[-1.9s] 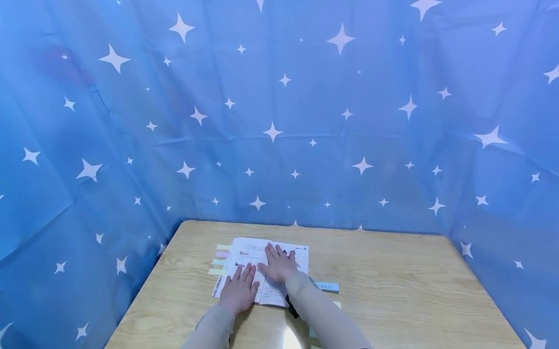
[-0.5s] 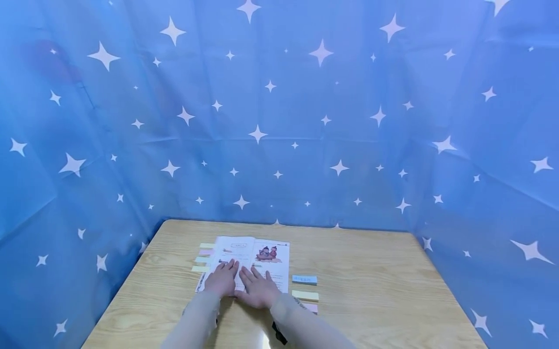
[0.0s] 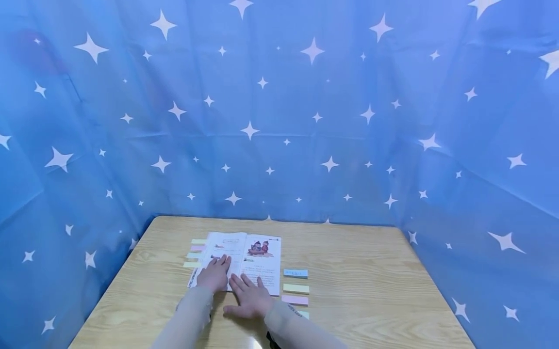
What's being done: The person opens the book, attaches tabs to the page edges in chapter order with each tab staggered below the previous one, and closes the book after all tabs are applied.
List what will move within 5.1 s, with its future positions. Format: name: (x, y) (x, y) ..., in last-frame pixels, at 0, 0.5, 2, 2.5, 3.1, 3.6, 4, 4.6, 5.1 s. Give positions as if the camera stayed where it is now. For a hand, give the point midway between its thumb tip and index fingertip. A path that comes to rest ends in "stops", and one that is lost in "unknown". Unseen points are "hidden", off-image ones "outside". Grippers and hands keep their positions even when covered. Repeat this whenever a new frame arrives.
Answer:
blue sticky tab pad: (296, 273) (296, 273) (295, 273) (295, 273) (295, 266) (286, 257) (278, 257) (277, 257) (275, 259)
blue tab with handwriting: (296, 272) (296, 272) (295, 272) (295, 272) (295, 265) (286, 256) (278, 256) stops
left hand: (233, 268) (234, 268) (241, 272) (245, 267) (271, 261) (282, 258) (282, 261) (277, 261) (275, 261)
right hand: (232, 294) (233, 299) (304, 274) (304, 276) (305, 268) (297, 260) (291, 259) stops

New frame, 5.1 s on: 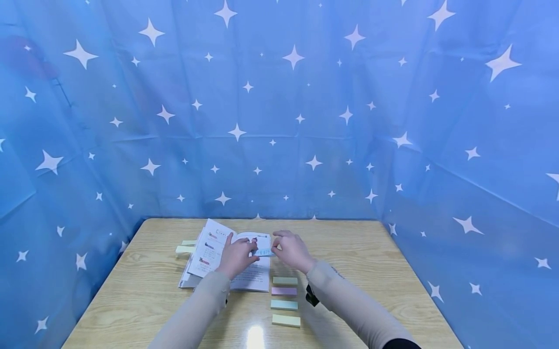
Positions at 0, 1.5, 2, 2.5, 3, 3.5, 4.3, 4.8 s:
blue sticky tab pad: (264, 254) (261, 256) (283, 295) (289, 332) (287, 321) (288, 305) (287, 297) (287, 296)
blue tab with handwriting: (265, 251) (272, 240) (282, 240) (286, 241) (285, 242) (284, 245) (278, 257) (275, 268)
yellow sticky tab pad: (285, 281) (285, 281) (285, 281) (285, 281) (285, 281) (286, 277) (287, 269) (286, 269)
pink sticky tab pad: (284, 291) (284, 291) (284, 291) (284, 291) (284, 291) (286, 282) (286, 275) (289, 276)
green sticky tab pad: (284, 304) (284, 304) (284, 304) (284, 304) (289, 304) (289, 289) (286, 281) (290, 282)
yellow sticky tab pad: (286, 320) (286, 320) (286, 320) (286, 320) (292, 312) (291, 297) (288, 288) (287, 288)
left hand: (264, 255) (262, 259) (287, 296) (292, 336) (290, 326) (290, 309) (284, 296) (271, 275)
right hand: (279, 250) (288, 239) (300, 240) (302, 242) (302, 243) (302, 245) (297, 258) (295, 268)

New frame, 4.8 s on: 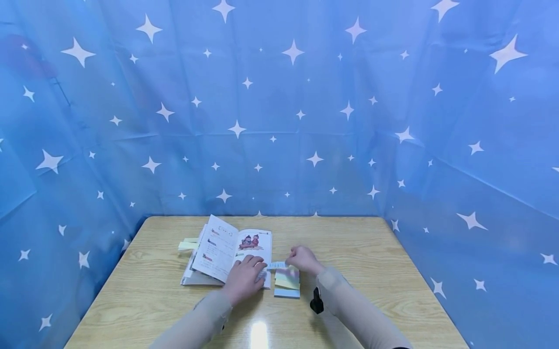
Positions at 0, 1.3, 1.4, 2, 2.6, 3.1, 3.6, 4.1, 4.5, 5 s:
left hand: (273, 272) (276, 282) (276, 282) (271, 281) (267, 282) (237, 284) (222, 280) (208, 274) (201, 268) (238, 265)
right hand: (296, 265) (290, 269) (289, 268) (277, 294) (274, 302) (258, 298) (251, 292) stops

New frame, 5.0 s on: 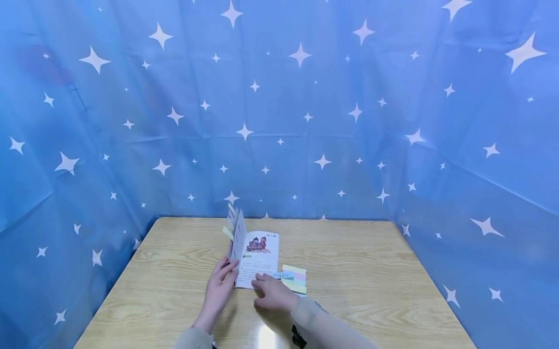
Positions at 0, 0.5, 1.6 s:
left hand: (244, 267) (258, 255) (267, 277)

